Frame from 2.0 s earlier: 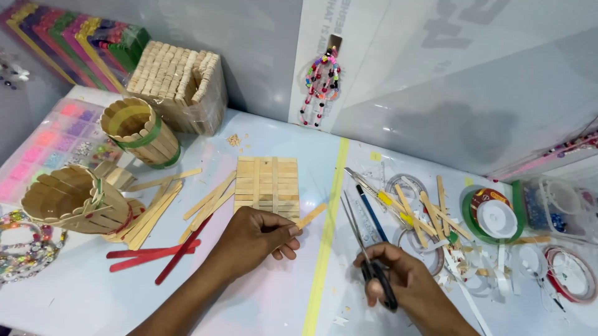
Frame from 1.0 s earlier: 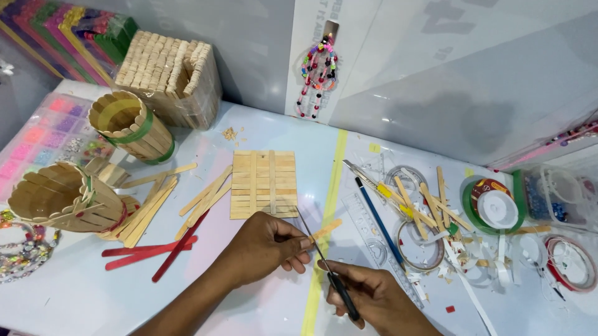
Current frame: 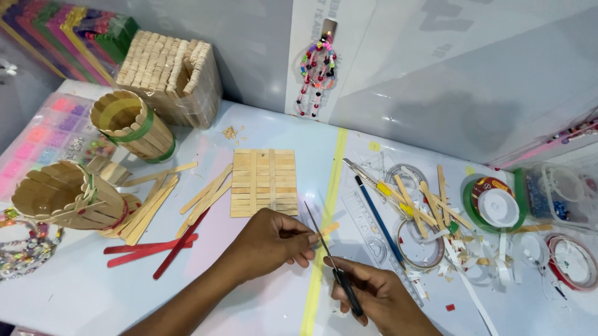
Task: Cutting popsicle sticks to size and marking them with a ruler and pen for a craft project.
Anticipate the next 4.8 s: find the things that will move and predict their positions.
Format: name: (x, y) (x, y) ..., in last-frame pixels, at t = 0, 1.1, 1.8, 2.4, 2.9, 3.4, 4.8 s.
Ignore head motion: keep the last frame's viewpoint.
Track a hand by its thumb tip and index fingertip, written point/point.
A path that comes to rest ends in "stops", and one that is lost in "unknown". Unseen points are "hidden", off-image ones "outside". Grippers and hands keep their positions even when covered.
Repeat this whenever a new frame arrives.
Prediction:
black-handled scissors: (334, 265) (352, 262) (353, 264) (349, 266) (345, 272) (348, 278) (351, 291)
plain wooden popsicle stick: (313, 239) (316, 240) (318, 241) (318, 243) (323, 246) (309, 261) (301, 278)
left hand: (317, 239)/(319, 246) (317, 242)/(320, 247) (319, 242)/(321, 250) (320, 245)/(322, 252) (331, 242)/(332, 250) (336, 250)/(338, 258) (340, 264)/(342, 267)
right hand: (336, 286)/(327, 260) (353, 281)/(341, 256) (356, 284)/(344, 258) (352, 285)/(340, 260) (348, 292)/(338, 265) (348, 295)/(336, 276) (338, 310)/(337, 300)

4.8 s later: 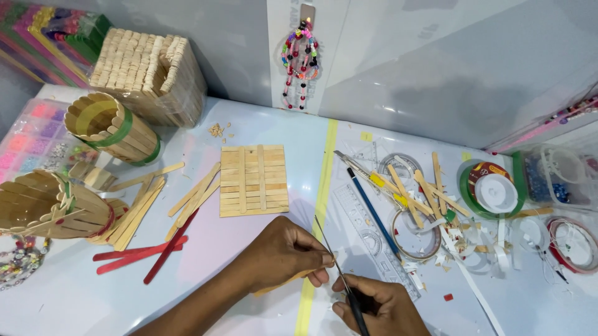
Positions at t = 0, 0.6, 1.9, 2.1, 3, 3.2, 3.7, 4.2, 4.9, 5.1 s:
black-handled scissors: (347, 287) (348, 287) (346, 257) (346, 257) (346, 257) (346, 257) (346, 257) (349, 253) (350, 243) (347, 245)
plain wooden popsicle stick: (292, 277) (293, 279) (285, 238) (280, 221) (315, 225) (312, 224) (315, 221) (306, 209) (306, 210) (308, 214)
left hand: (332, 262)/(334, 264) (334, 264)/(335, 265) (292, 204)/(305, 207) (271, 190)/(289, 194) (312, 229)/(316, 228) (307, 228)/(315, 233) (312, 224)/(318, 229) (301, 210)/(306, 210) (302, 211)/(307, 214) (304, 215)/(310, 219)
right hand: (334, 306)/(333, 296) (331, 299)/(338, 304) (283, 269)/(292, 251) (285, 249)/(286, 249) (323, 223)/(321, 226) (315, 223)/(314, 227) (321, 223)/(320, 226) (347, 286)/(354, 252) (352, 268)/(348, 242) (345, 275)/(333, 246)

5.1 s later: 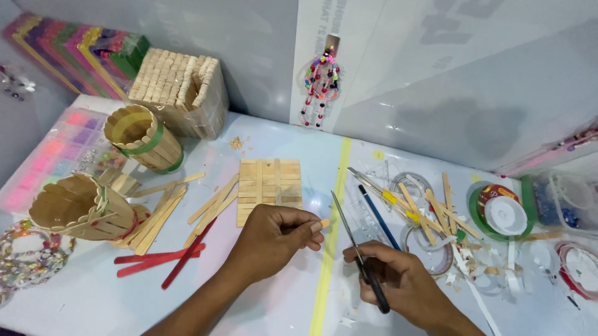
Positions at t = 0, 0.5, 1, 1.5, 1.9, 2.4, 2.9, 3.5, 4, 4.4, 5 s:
black-handled scissors: (360, 257) (350, 261) (349, 261) (351, 262) (351, 264) (349, 262) (351, 266) (353, 271) (357, 278) (357, 279) (358, 282)
plain wooden popsicle stick: (322, 224) (326, 230) (328, 231) (332, 235) (332, 238) (331, 237) (331, 240) (335, 247) (340, 254) (340, 256) (344, 261)
left hand: (319, 225)/(324, 230) (324, 230)/(330, 236) (325, 231)/(331, 238) (330, 236)/(336, 239) (331, 238)/(336, 241) (330, 237)/(335, 244) (332, 240)/(338, 247) (337, 247)/(344, 255) (342, 255)/(347, 262) (342, 256)/(346, 263) (343, 263)/(347, 270)
right hand: (356, 287)/(344, 257) (347, 291)/(335, 255) (348, 289)/(335, 255) (345, 287)/(337, 265) (345, 290)/(337, 265) (343, 289)/(336, 261) (344, 294)/(335, 261) (342, 296)/(341, 280) (346, 296)/(356, 297) (342, 298)/(352, 296) (341, 300)/(365, 299)

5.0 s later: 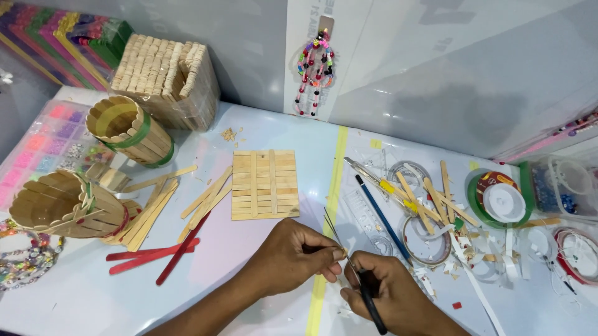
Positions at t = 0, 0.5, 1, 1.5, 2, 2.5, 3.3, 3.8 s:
black-handled scissors: (356, 274) (356, 276) (355, 276) (376, 248) (364, 255) stops
plain wooden popsicle stick: (342, 253) (342, 255) (339, 255) (305, 250) (299, 246) (304, 243) (318, 240) (326, 240)
left hand: (340, 255)/(345, 263) (340, 256)/(346, 263) (341, 256)/(344, 263) (328, 226)/(333, 221) (322, 216)/(327, 209) (318, 211)/(325, 210) (320, 213)/(323, 213) (328, 222)/(333, 225)
right hand: (339, 292)/(363, 290) (344, 295)/(363, 293) (335, 294)/(358, 292) (361, 269)/(379, 251) (356, 284)/(372, 257) (375, 289)/(375, 268) (320, 242)/(321, 245) (326, 239)/(324, 245)

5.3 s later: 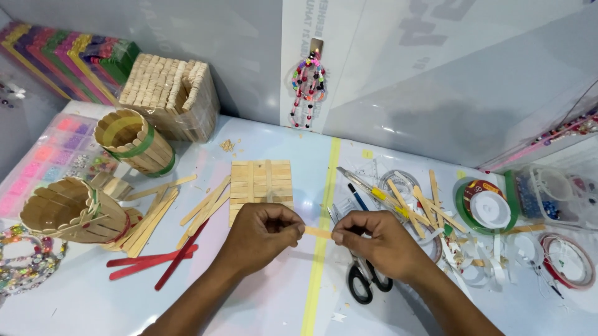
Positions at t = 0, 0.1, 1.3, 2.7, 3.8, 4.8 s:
black-handled scissors: (356, 257) (356, 257) (356, 257) (330, 279) (325, 272) (327, 270)
plain wooden popsicle stick: (318, 232) (321, 239) (313, 231) (306, 223) (312, 234) (315, 237)
left hand: (302, 230)/(304, 230) (315, 234)/(314, 238) (309, 231)/(311, 239) (302, 225)/(302, 233) (309, 235)/(312, 241) (314, 238)/(317, 241)
right hand: (333, 234)/(333, 241) (329, 238)/(330, 244) (368, 262)/(366, 240) (332, 304)/(328, 312) (321, 302)/(326, 303) (323, 297)/(326, 302)

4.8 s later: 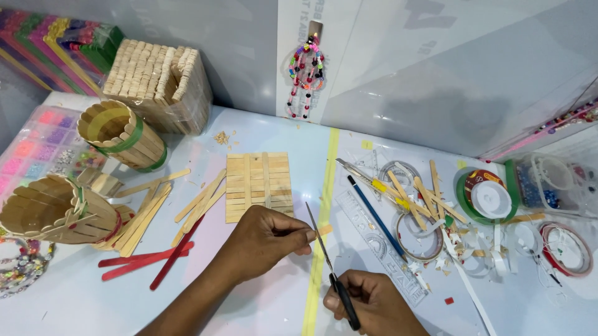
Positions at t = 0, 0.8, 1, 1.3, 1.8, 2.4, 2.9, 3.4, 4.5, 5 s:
black-handled scissors: (332, 272) (331, 275) (331, 273) (332, 275) (331, 274) (328, 282) (327, 279) (325, 283) (312, 289) (315, 287)
plain wooden popsicle stick: (316, 233) (316, 238) (318, 242) (319, 244) (319, 245) (317, 253) (317, 252) (305, 259) (282, 275) (285, 270)
left hand: (315, 235)/(318, 237) (314, 239)/(317, 244) (319, 244)/(320, 249) (318, 245)/(321, 252) (320, 245)/(321, 253) (317, 255)/(321, 261) (316, 251)/(320, 259) (317, 254)/(319, 261) (304, 264)/(297, 280) (303, 261)/(303, 271)
right hand: (325, 294)/(327, 298) (324, 295)/(327, 301) (323, 291)/(329, 302) (323, 290)/(336, 306) (322, 293)/(338, 305) (317, 297)/(332, 313) (314, 296)/(331, 308) (311, 300)/(329, 310) (297, 312)/(314, 323) (301, 302)/(313, 323)

